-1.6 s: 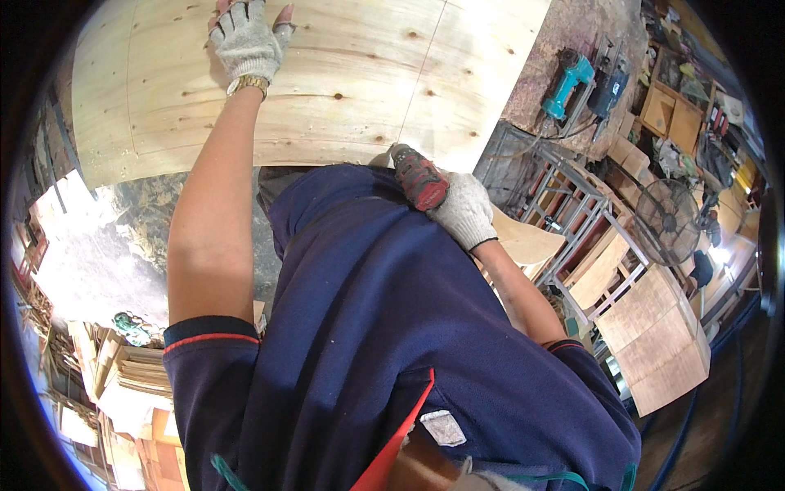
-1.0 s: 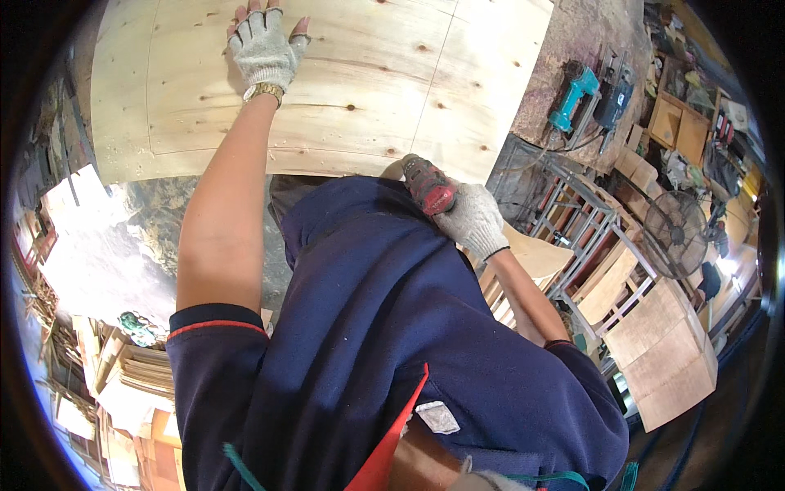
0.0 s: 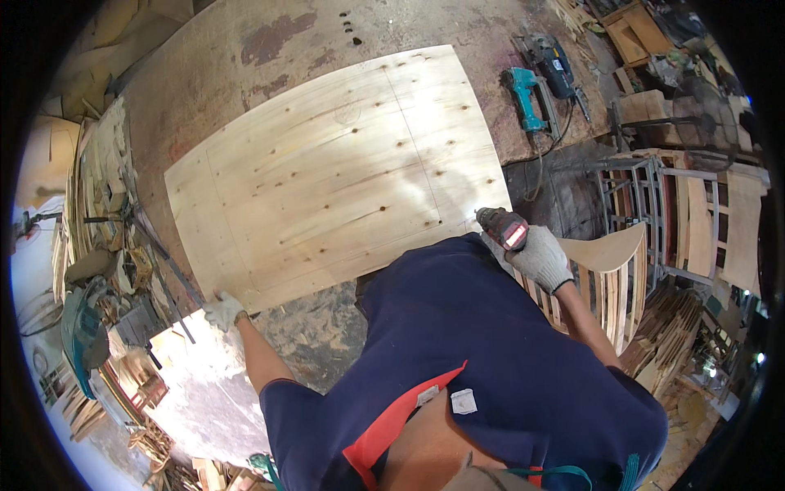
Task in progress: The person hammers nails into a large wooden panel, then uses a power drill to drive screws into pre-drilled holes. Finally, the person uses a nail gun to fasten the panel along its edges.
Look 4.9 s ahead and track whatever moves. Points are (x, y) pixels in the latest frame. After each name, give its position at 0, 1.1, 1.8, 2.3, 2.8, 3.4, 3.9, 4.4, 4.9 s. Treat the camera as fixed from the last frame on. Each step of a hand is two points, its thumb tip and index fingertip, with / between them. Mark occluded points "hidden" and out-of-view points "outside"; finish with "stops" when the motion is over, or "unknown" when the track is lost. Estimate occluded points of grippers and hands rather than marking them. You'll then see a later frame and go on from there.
large plywood panel: (334, 174) (282, 196) (303, 200) (326, 169) (334, 162) (342, 161) (361, 179) (368, 186) (367, 188)
red and black cordless drill: (504, 228) (476, 186) (485, 207) (501, 223) (500, 234) (484, 223) (490, 228) (477, 232) (476, 233)
left hand: (214, 289)/(207, 308) (373, 314)/(376, 307) (340, 318)/(349, 297) (344, 277)/(351, 272) (419, 224)/(432, 225) (370, 212)/(376, 219) (413, 230)/(422, 250) (338, 185)/(308, 173) (338, 183)/(306, 172)
right hand: (507, 249)/(516, 243) (477, 209)/(484, 200) (481, 229)/(487, 217) (496, 247)/(503, 236) (495, 255)/(500, 242) (477, 249)/(480, 229) (489, 251)/(496, 239) (483, 254)/(492, 244) (479, 254)/(488, 243)

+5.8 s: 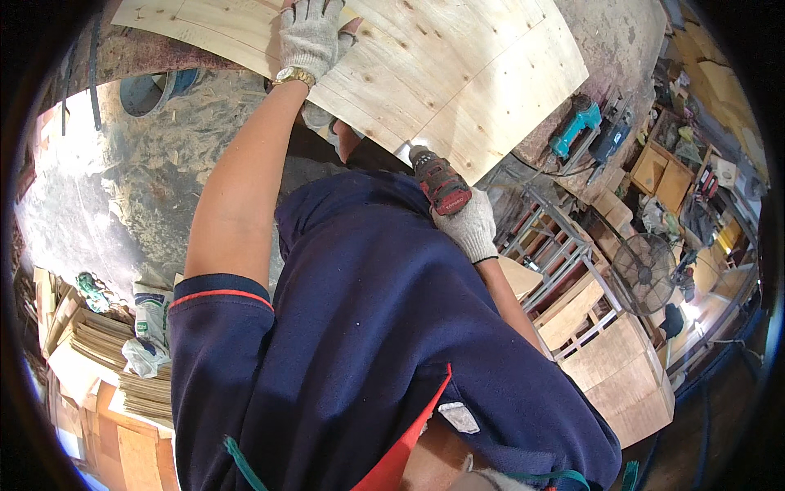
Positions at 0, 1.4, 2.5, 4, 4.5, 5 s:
large plywood panel: (378, 49) hidden (375, 43) (352, 26) outside outside
red and black cordless drill: (442, 183) (429, 178) (431, 170) (527, 237) (536, 233) (492, 191)
right hand: (433, 207)/(443, 197) (426, 195)/(439, 183) (431, 195)/(443, 187) (511, 244)/(517, 240) (517, 243)/(523, 238) (471, 211)/(481, 203)

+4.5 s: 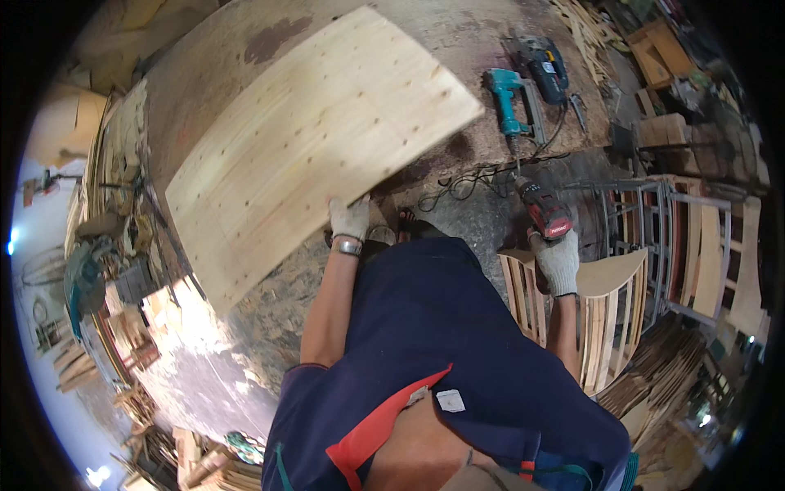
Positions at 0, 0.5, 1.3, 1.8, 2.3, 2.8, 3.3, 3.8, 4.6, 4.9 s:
large plywood panel: (313, 147) (295, 145) (294, 170) (286, 188) (288, 188) (287, 189) (288, 189) (288, 189) (288, 187) (292, 183)
red and black cordless drill: (546, 211) (476, 212) (351, 248) (345, 247) (346, 246) (346, 246) (344, 246) (347, 245) (336, 256) (333, 256)
left hand: (326, 190)/(346, 181) (275, 249)/(269, 256) (289, 277)/(299, 293) (268, 265)/(274, 274) (271, 265)/(279, 275) stops
right hand: (532, 234)/(541, 226) (470, 239)/(479, 228) (357, 274)/(366, 258) (354, 268)/(362, 254) (352, 268)/(363, 252) (355, 267)/(364, 254) (352, 266)/(360, 251) (352, 263)/(362, 247) (337, 265)/(346, 251) (335, 268)/(346, 252)

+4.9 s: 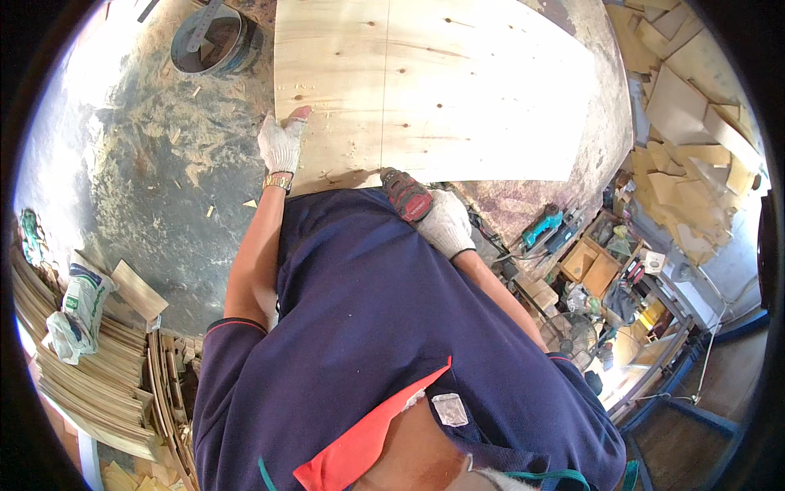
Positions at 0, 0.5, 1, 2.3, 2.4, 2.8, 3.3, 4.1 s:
large plywood panel: (439, 96) (440, 94) (437, 91) (440, 79) (440, 70) (450, 66) (450, 66) (453, 87)
red and black cordless drill: (407, 195) (408, 191) (415, 180) (533, 182) (505, 167) (337, 119) outside outside
left hand: (307, 108)/(281, 114) (310, 107)/(287, 114) (317, 100)/(292, 116) (315, 98)/(287, 102) (311, 97)/(264, 95) (338, 121)/(344, 117) outside (278, 108)/(261, 102)
right hand: (404, 210)/(416, 204) (411, 211)/(421, 200) (414, 204)/(428, 197) (503, 201)/(507, 194) (471, 187)/(477, 178) (376, 147)/(375, 110) (416, 218)/(442, 202) (434, 248)/(446, 251)

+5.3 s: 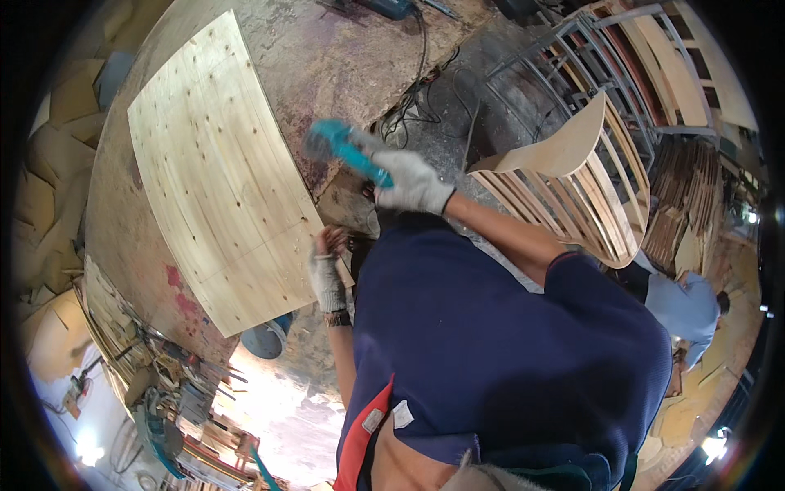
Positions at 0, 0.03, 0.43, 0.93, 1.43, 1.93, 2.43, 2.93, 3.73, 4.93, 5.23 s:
large plywood panel: (218, 178) (218, 178) (218, 178) (218, 178) (218, 178) (233, 190) (229, 185) (214, 190) (237, 189) (238, 179) (260, 188)
teal nail gun: (347, 151) (342, 167) (298, 257) (251, 245) (286, 328) (290, 412) (302, 351) (255, 305) hidden hidden hidden
dark blue electric jigsaw: (383, 6) (383, 6) (383, 6) (383, 6) (383, 6) (383, 6) (383, 6) (383, 6) (383, 6) outside (366, 47)
left hand: (309, 246)/(311, 241) (317, 237)/(325, 231) (298, 232)/(299, 238) (249, 223)/(264, 220) (286, 299)/(290, 292) (311, 407)/(290, 379) (305, 325)/(309, 326) (247, 295)/(258, 288) (272, 289)/(268, 287) (280, 303)/(282, 297) (300, 292)/(301, 289)
right hand: (376, 180)/(372, 159) (372, 199)/(362, 175) (375, 268)/(352, 252) (403, 154)/(411, 171) outside (240, 269)/(221, 248) (229, 271)/(209, 254) (225, 274)/(205, 254) (239, 282)/(216, 267) (368, 23)/outside (374, 78)/(389, 47)

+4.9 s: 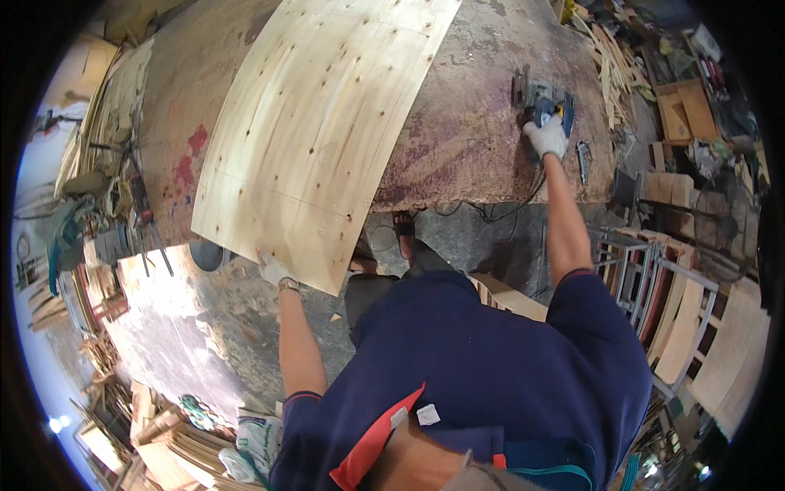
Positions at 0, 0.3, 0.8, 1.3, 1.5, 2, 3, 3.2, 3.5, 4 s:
large plywood panel: (319, 123) (327, 148) (343, 165) (349, 155) (346, 157) (354, 152) (355, 149) (359, 154) (362, 158) (362, 161)
dark blue electric jigsaw: (548, 110) (514, 146) (518, 166) (474, 176) (478, 186) (425, 231) (408, 217) stops
left hand: (258, 249)/(262, 244) (282, 257)/(283, 254) (303, 267)/(302, 267) (300, 263)/(297, 283) (269, 257)/(267, 282) (264, 242)/(279, 260) (265, 243)/(278, 260) (265, 243)/(279, 261) (264, 244)/(274, 259) (265, 247)/(279, 264)
right hand: (528, 127)/(555, 120) (493, 171)/(524, 160) (540, 127)/(533, 136) (509, 180)/(505, 170) (492, 187)/(489, 172) (460, 250)/(454, 230) (443, 223)/(434, 207) (444, 224)/(434, 210) (443, 227)/(435, 213) (440, 231)/(435, 214)

